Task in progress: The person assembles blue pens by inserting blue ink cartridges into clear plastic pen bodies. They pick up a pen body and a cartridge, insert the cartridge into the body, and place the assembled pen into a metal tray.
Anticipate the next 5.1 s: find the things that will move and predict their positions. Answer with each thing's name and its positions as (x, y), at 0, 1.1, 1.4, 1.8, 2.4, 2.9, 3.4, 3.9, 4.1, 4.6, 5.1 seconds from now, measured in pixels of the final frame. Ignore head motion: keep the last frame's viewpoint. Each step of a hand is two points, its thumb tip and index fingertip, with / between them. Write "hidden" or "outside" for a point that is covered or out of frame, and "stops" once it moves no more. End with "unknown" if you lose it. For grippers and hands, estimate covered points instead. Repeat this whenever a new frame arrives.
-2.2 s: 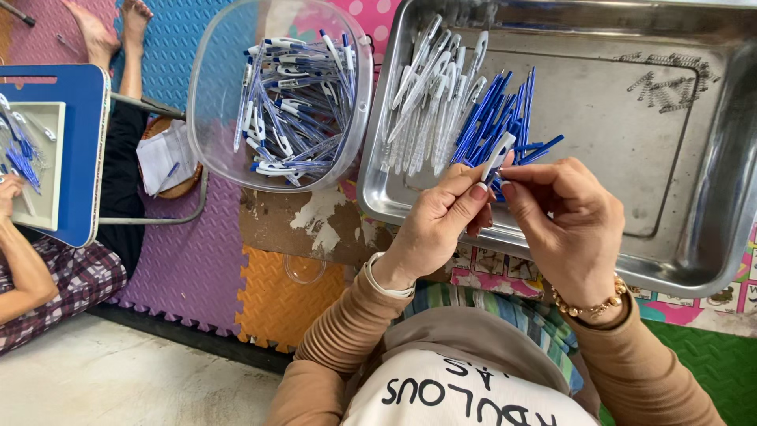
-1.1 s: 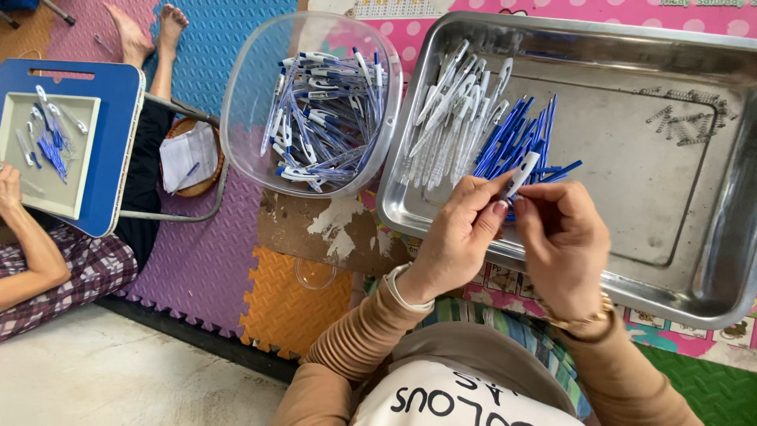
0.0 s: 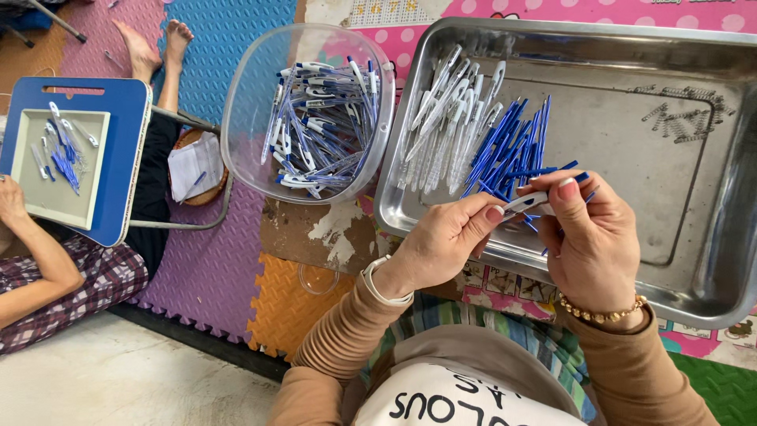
clear pen body with white clip: (506, 211) (517, 187) (552, 183) (460, 173) (491, 170) (512, 179) (441, 94) hidden hidden hidden hidden
clear pen body with white clip: hidden hidden hidden hidden hidden hidden hidden hidden hidden (288, 95) (487, 175)
thin blue ink cartridge: hidden hidden hidden (558, 179) (507, 191) (556, 212) hidden hidden hidden hidden hidden
thin blue poking rod: (570, 220) (597, 225) (604, 226) (645, 212) (600, 186) (622, 193) hidden hidden hidden hidden hidden
dark blue pen plunger: (574, 181) (571, 204) (592, 203) (636, 194) hidden hidden hidden hidden hidden hidden hidden
left hand: (497, 212)/(505, 222) (507, 185)/(529, 175) (552, 179)/(555, 164) (438, 180)/(459, 160) (476, 176)/(490, 153) (490, 170)/(503, 152) (432, 121)/(445, 84) (366, 104)/(363, 95) (279, 129)/(295, 121) (304, 99)/(302, 93) (478, 192)/(495, 157)
right hand: (566, 178)/(537, 190) (593, 180)/(559, 176) (588, 188)/(573, 175) (612, 181)/(608, 169) (558, 172)/(541, 154) (568, 175)/(566, 183) unknown

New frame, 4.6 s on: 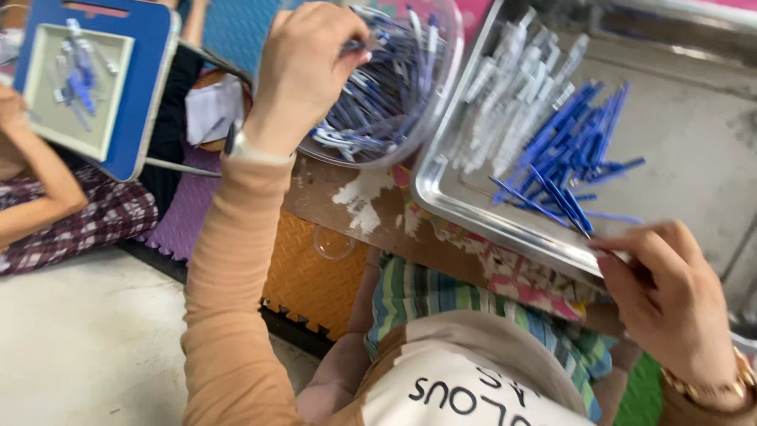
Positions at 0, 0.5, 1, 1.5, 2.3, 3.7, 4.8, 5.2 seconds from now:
clear pen body with white clip: (352, 47) (577, 169) (584, 191) (585, 190) (591, 207) (600, 187) (549, 180) (562, 195)
thin blue poking rod: hidden hidden hidden hidden (675, 205) (690, 244) outside (743, 189)
dark blue pen plunger: hidden hidden hidden (622, 164) hidden (684, 217) (738, 182) (656, 198)
left hand: (370, 54)/(369, 47) (566, 187)/(587, 150) (571, 206)/(590, 173) (561, 204)/(590, 176) (563, 217)/(588, 210) (603, 189)/(619, 172) (529, 187)/(554, 169) (537, 200)/(562, 182)
right hand: (610, 256)/(595, 243) (600, 198)/(606, 188) (604, 202)/(607, 193) (593, 204)/(593, 200) (658, 187)/(634, 179) (679, 202)/(671, 185) (678, 187)/(666, 174) (614, 201)/(610, 202)

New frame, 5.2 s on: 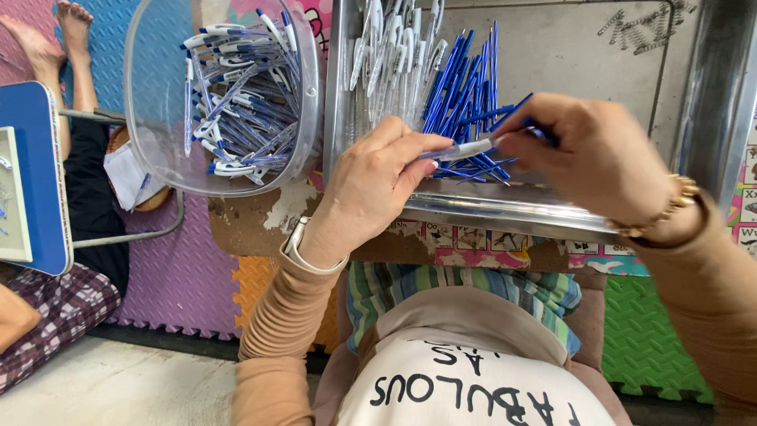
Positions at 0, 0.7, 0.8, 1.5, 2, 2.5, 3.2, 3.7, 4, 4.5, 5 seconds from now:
clear pen body with white clip: (453, 153) (377, 41) (375, 44) hidden hidden hidden hidden hidden hidden hidden hidden
clear pen body with white clip: hidden hidden hidden (233, 88) (273, 119) (433, 161) (464, 150) (466, 150) (463, 145) (469, 161) (463, 174)
thin blue poking rod: (603, 96) (588, 82) (522, 102) hidden hidden hidden hidden hidden hidden (524, 126) hidden
dark blue pen plunger: (538, 128) (676, 32) (597, 68) hidden hidden hidden hidden hidden hidden hidden hidden
dark blue pen plunger: hidden hidden hidden hidden (357, 115) (494, 130) (490, 100) (489, 101) (486, 93) (536, 104) (580, 113)
left hand: (431, 165)/(445, 141) (370, 75)/(374, 39) (372, 89)/(381, 46) (224, 118)/(222, 96) (304, 120)/(281, 102) (426, 175)/(428, 152) (444, 189)/(452, 159) (447, 188)/(453, 157) (446, 181)/(447, 150) (441, 196)/(454, 171) (426, 197)/(442, 179)
right hand: (502, 143)/(501, 144) (605, 52)/(579, 56) (559, 78)/(541, 75) (489, 162)/(476, 140) (448, 191)/(435, 187) (491, 142)/(477, 128) (488, 157)/(483, 146) (481, 160)/(478, 150) (481, 150)/(478, 148) (502, 125)/(490, 130) (589, 90)/(571, 99)

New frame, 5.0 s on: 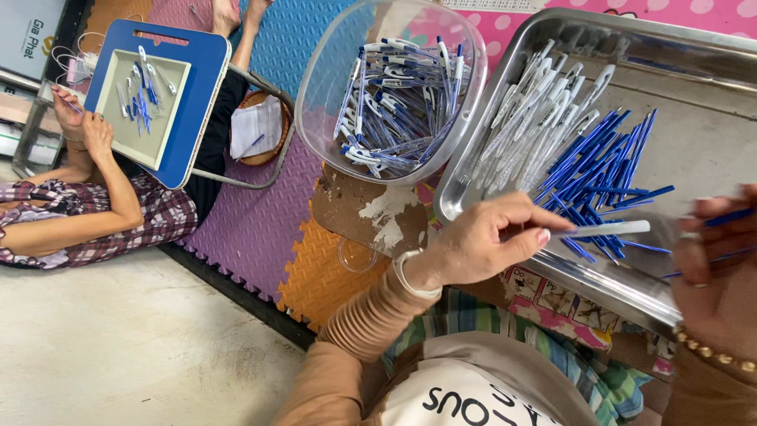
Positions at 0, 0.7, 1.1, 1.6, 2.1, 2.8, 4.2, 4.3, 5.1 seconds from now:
clear pen body with white clip: (594, 231) (580, 202) (543, 193) (605, 184) (582, 169) (527, 105) hidden hidden hidden
clear pen body with white clip: hidden hidden hidden hidden hidden hidden (679, 111) (698, 121) (647, 51)
thin blue ink cartridge: hidden hidden (629, 210) (598, 208) (585, 206) hidden hidden hidden hidden
dark blue pen plunger: (727, 218) (707, 224) (732, 230) (678, 233) hidden hidden hidden hidden hidden
left hand: (548, 238)/(569, 228) (556, 191)/(572, 189) (505, 192)/(528, 179) (576, 199)/(563, 202) (565, 192)/(557, 192) (512, 140)/(527, 102) (654, 134)/(687, 108) (666, 139)/(705, 111) (646, 62)/(666, 42)
right hand: (747, 200)/(721, 201) (659, 221)/(652, 207) (688, 217)/(678, 208) (642, 229)/(629, 215) (583, 217)/(593, 181) outside (722, 127)/(710, 111) outside (723, 85)/(720, 78)

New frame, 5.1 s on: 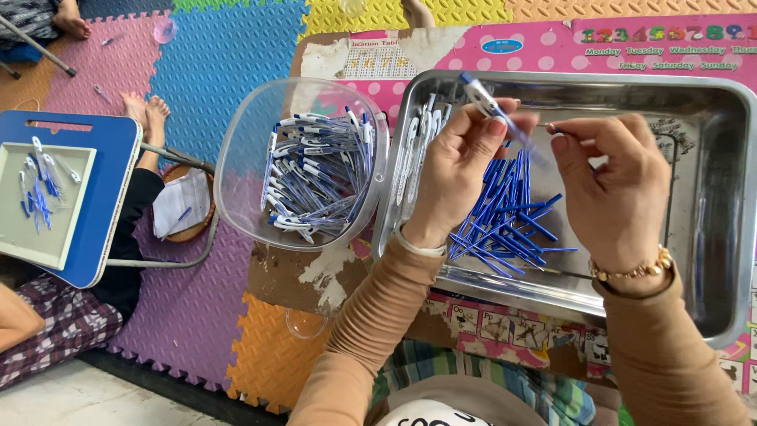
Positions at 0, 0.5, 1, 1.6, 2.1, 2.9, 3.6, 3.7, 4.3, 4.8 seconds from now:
clear pen body with white clip: (502, 118) (529, 156) (528, 156) (536, 150) (559, 166) (539, 168) (524, 178) (524, 177) (544, 145) (435, 149)
thin blue poking rod: hidden hidden hidden hidden hidden (626, 156) (671, 152) (668, 150) (616, 157) (606, 159)
dark blue pen plunger: (466, 78) (545, 102) (546, 104) (555, 104) (611, 141) (608, 163) (628, 176) (624, 178) hidden hidden
left hand: (502, 127)/(513, 110) (529, 174)/(538, 137) (526, 176)/(539, 136) (527, 173)/(533, 142) (530, 187)/(555, 168) (521, 155)/(540, 150) (511, 189)/(502, 185) (504, 185)/(499, 185) (550, 143)/(557, 149) (415, 161)/(427, 140)
right hand: (563, 135)/(560, 130) (542, 161)/(542, 154) (544, 160)/(542, 154) (553, 156)/(546, 153) (598, 143)/(582, 133) (588, 148)/(580, 145) (664, 125)/(610, 124) (657, 124)/(606, 125) (589, 143)/(557, 136) (571, 150)/(556, 156)

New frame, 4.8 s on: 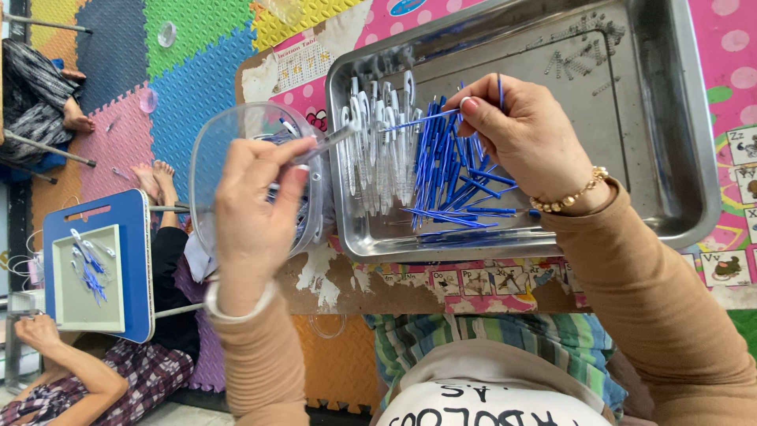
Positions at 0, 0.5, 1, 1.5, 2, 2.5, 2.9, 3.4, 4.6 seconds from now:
clear pen body with white clip: (319, 147) (435, 146) (387, 151) (429, 157) (338, 138) hidden hidden hidden hidden
clear pen body with white clip: hidden hidden hidden hidden hidden hidden (256, 194) (379, 117) (439, 116)
thin blue ink cartridge: (420, 121) (464, 156) hidden hidden hidden hidden hidden hidden hidden
thin blue poking rod: (500, 97) (498, 115) (496, 128) hidden hidden hidden hidden hidden hidden
dark blue pen plunger: hidden (535, 139) (516, 138) hidden hidden hidden hidden hidden hidden
dark blue pen plunger: hidden hidden hidden hidden hidden hidden hidden (355, 66) (442, 81)
left hand: (302, 165)/(309, 141) (425, 159)/(421, 165) (387, 170)/(385, 177) (422, 187)/(430, 177) (354, 168)/(339, 130) (268, 194)/(276, 184) (261, 197)/(262, 191) (379, 118)/(379, 83) (437, 146)/(429, 111)
right hand: (463, 100)/(452, 110) (497, 143)/(490, 143) (523, 155)/(515, 128) (449, 186)/(459, 179) (558, 53)/(563, 30) (438, 141)/(446, 142) (436, 141)/(434, 142) (413, 153)/(408, 153) (454, 127)/(446, 124)

